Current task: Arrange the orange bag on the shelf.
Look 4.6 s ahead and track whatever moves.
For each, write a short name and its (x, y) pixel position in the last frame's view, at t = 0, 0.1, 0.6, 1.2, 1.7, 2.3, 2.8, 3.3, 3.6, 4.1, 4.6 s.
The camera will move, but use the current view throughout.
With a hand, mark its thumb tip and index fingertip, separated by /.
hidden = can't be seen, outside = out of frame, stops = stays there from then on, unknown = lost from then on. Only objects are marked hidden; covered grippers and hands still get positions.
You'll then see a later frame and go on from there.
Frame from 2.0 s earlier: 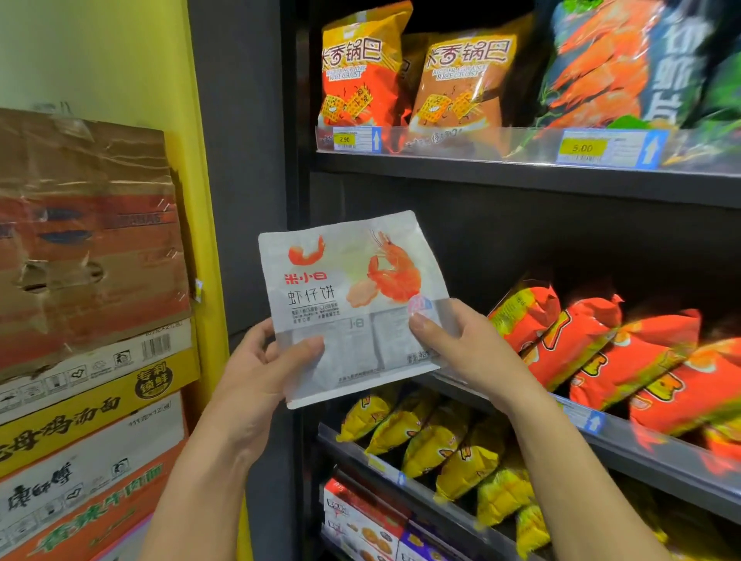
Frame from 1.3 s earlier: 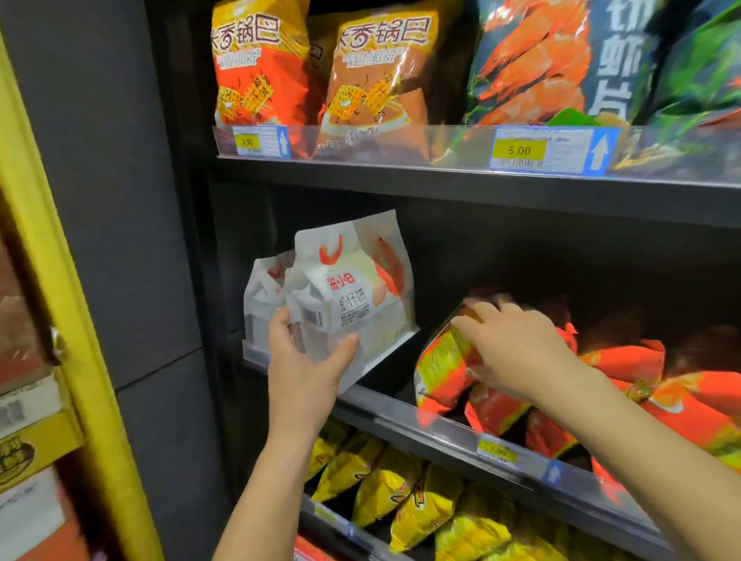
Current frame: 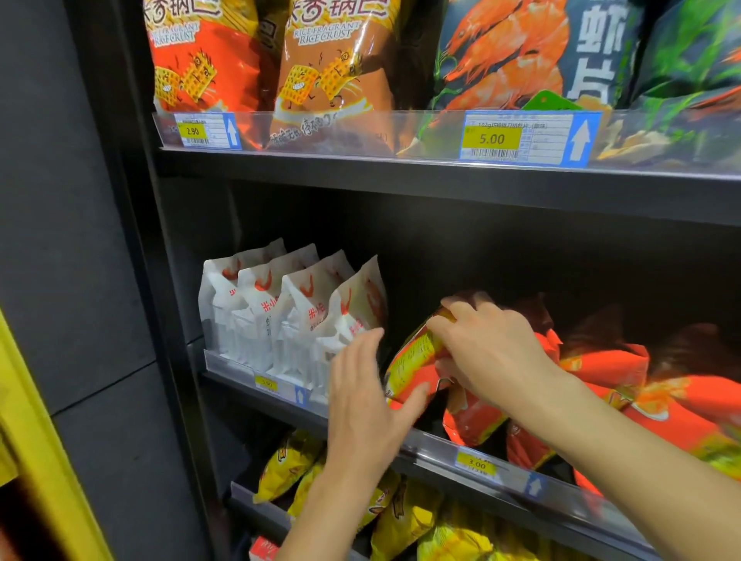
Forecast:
orange potato fries bag: (418, 364) (421, 359) (411, 336) (329, 407) (292, 470) outside outside outside outside outside outside
left hand: (428, 382)/(381, 328) (446, 387)/(398, 324) (403, 384)/(368, 325) (313, 448)/(329, 405) (70, 449)/(179, 427) (77, 511)/(181, 477) (104, 510)/(168, 475) outside/(129, 553) outside/(122, 536) outside/(160, 553) outside/(67, 531)
right hand: (438, 350)/(426, 311) (442, 345)/(428, 304) (427, 325)/(444, 259) (375, 373)/(359, 364) (333, 433)/(306, 431) (292, 460)/(240, 472) outside/(203, 486) outside/(238, 542) outside/(234, 543) (207, 538)/(195, 549) outside/(218, 499)

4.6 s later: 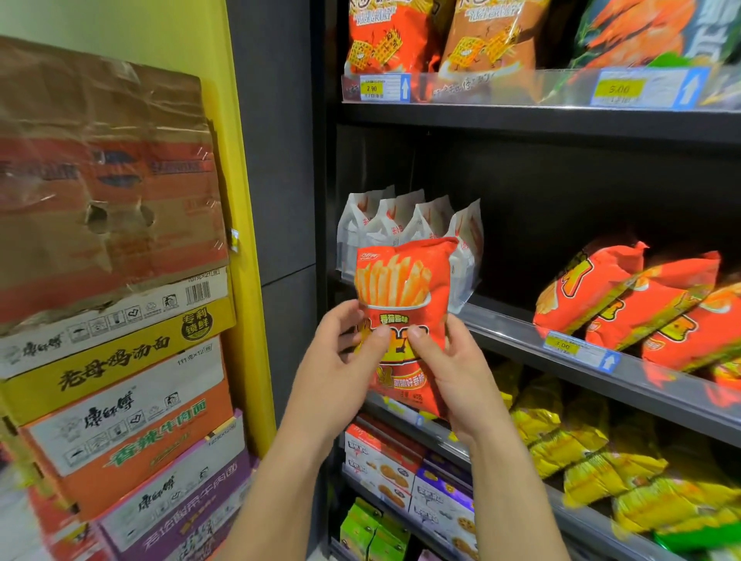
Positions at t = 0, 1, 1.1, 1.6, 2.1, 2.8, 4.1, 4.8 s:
orange potato fries bag: (404, 324) (390, 305) (417, 297) (602, 203) (592, 216) (555, 228) (648, 203) (648, 203)
orange potato fries bag: (587, 287) (587, 287) (587, 287) (590, 287) (584, 290) (582, 291) (590, 260) (570, 256)
left hand: (388, 323)/(360, 296) (392, 345)/(375, 315) (407, 343)/(397, 311) (510, 266)/(485, 241) (527, 259)/(495, 239) (503, 272)/(464, 250) (594, 281)/(545, 232) (574, 275)/(550, 244)
right hand: (406, 324)/(414, 309) (417, 341)/(412, 323) (432, 337)/(427, 318) (567, 270)/(574, 239) (607, 277)/(583, 243) (610, 270)/(584, 247) (615, 250)/(604, 215) (633, 245)/(634, 229)

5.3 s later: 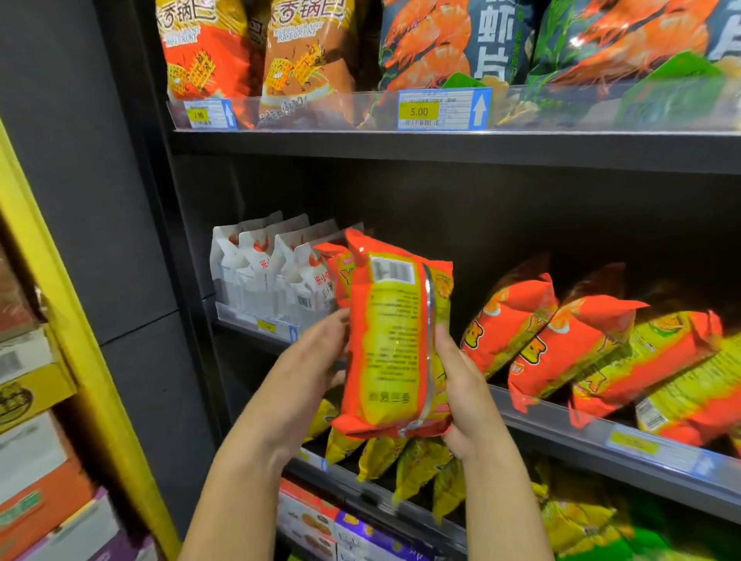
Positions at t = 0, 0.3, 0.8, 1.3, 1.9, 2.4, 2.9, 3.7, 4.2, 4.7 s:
orange potato fries bag: (394, 335) (390, 343) (359, 347) (375, 342) (375, 345) (375, 367) (398, 349) (364, 348) (380, 311) (412, 280)
left hand: (343, 319)/(365, 311) (292, 300)/(333, 307) (332, 333)/(360, 341) (375, 374)/(356, 325) (366, 388)/(351, 331) (360, 342)/(370, 351) (368, 350)/(350, 310) (360, 354)/(363, 330) (390, 341)/(373, 305) (433, 295)/(402, 273)
right hand: (433, 328)/(402, 326) (427, 334)/(393, 338) (455, 327)/(399, 341) (389, 385)/(400, 346) (394, 382)/(402, 350) (402, 339)/(377, 353) (398, 352)/(407, 330) (404, 369)/(388, 353) (420, 351)/(443, 307) (508, 326)/(505, 264)

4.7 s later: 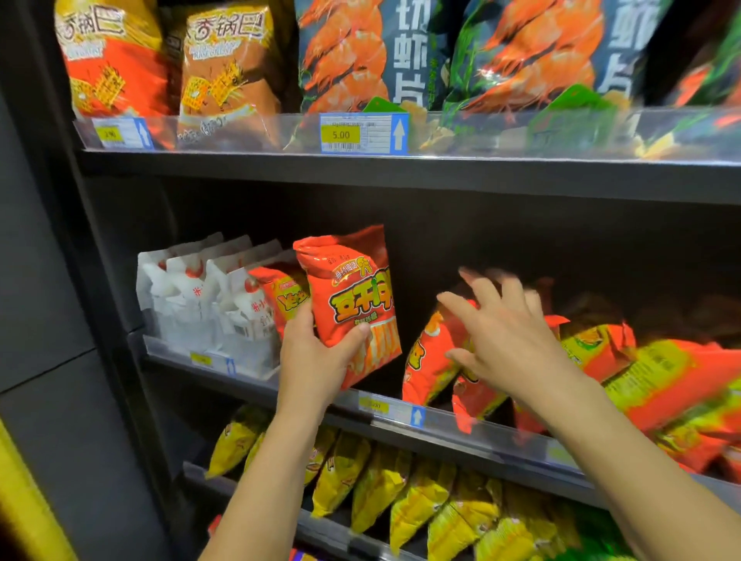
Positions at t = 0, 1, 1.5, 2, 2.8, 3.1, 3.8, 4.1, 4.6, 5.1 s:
orange potato fries bag: (435, 353) (429, 344) (426, 321) (418, 345) (537, 419) (520, 425) (533, 425) (544, 444) (520, 482) (472, 460)
left hand: (369, 320)/(338, 298) (378, 329)/(324, 304) (436, 365)/(389, 292) (432, 378)/(408, 328) (454, 369)/(464, 356) (487, 386)/(483, 362) (511, 477)/(483, 394) (494, 511)/(488, 419) (507, 490)/(447, 433) (489, 488)/(424, 446)
right hand: (446, 348)/(440, 285) (476, 343)/(442, 305) (449, 319)/(432, 266) (490, 353)/(497, 304) (583, 416)/(536, 392) (581, 421)/(511, 401) (530, 482)/(523, 421) (551, 516)/(536, 444) (530, 448)/(490, 456) (457, 409)/(435, 415)

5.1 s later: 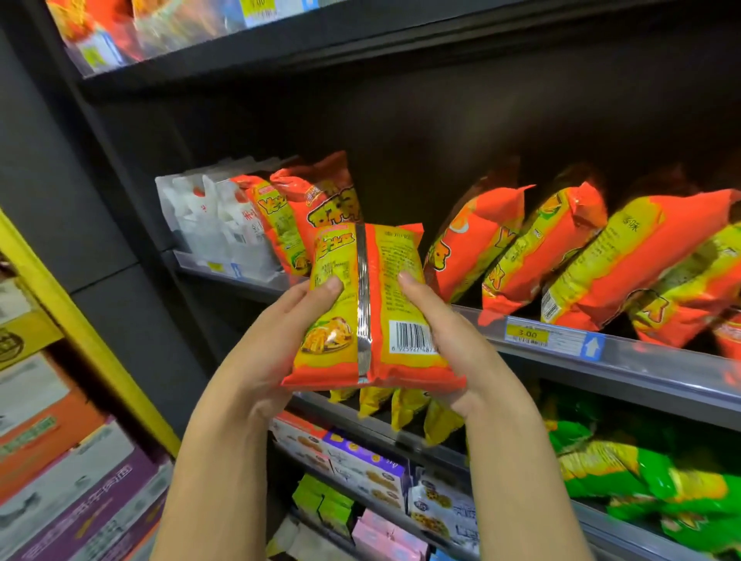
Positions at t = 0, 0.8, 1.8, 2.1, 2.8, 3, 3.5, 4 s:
orange potato fries bag: (368, 307) (335, 274) (327, 218) (348, 199) (369, 216) (368, 217) (359, 201) (359, 201)
orange potato fries bag: (475, 241) (475, 241) (475, 241) (442, 246) (444, 246) (444, 245) (456, 194) (431, 192)
left hand: (338, 307)/(347, 307) (349, 283)/(328, 262) (342, 246)/(317, 222) (368, 214)/(330, 202) (390, 235)/(342, 231) (390, 235)/(330, 224) (479, 253)/(420, 175) (437, 251)/(396, 200)
right hand: (390, 280)/(371, 287) (372, 279)/(383, 245) (381, 232)/(406, 180) (450, 249)/(447, 177) (494, 229)/(451, 184) (495, 225)/(459, 188) (507, 213)/(479, 152) (447, 199)/(451, 107)

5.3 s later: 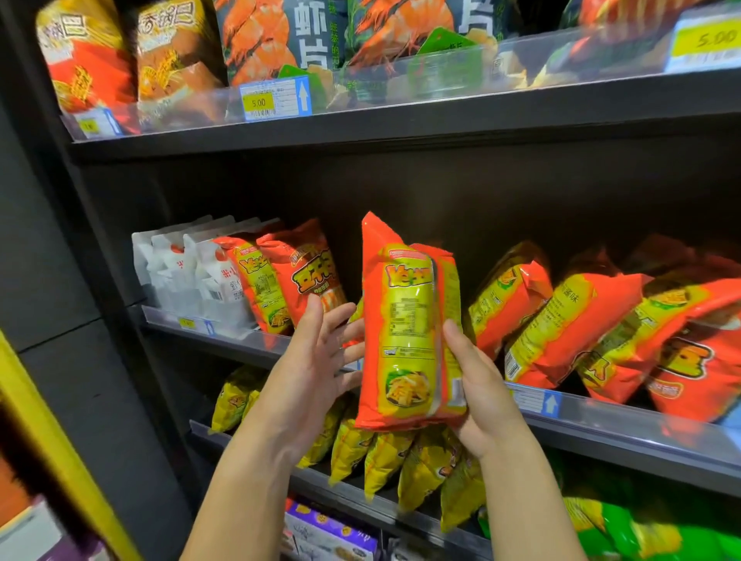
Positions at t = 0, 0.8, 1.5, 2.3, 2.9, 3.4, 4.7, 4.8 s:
orange potato fries bag: (447, 308) (447, 308) (447, 308) (447, 308) (447, 308) (447, 308) (395, 302) (403, 302)
orange potato fries bag: (409, 330) (375, 334) (399, 338) (393, 325) (358, 314) (346, 326) (450, 297) (452, 296)
left hand: (321, 292)/(358, 302) (337, 319)/(368, 318) (375, 390)/(366, 326) (358, 320)/(355, 303) (381, 334)/(342, 286) (332, 356)/(336, 323) (415, 336)/(393, 267) (422, 336)/(403, 274)
right hand: (441, 323)/(414, 322) (452, 330)/(413, 323) (413, 384)/(417, 332) (417, 304)/(394, 304) (432, 303)/(391, 284) (373, 336)/(376, 314) (423, 308)/(467, 290) (423, 309)/(471, 289)

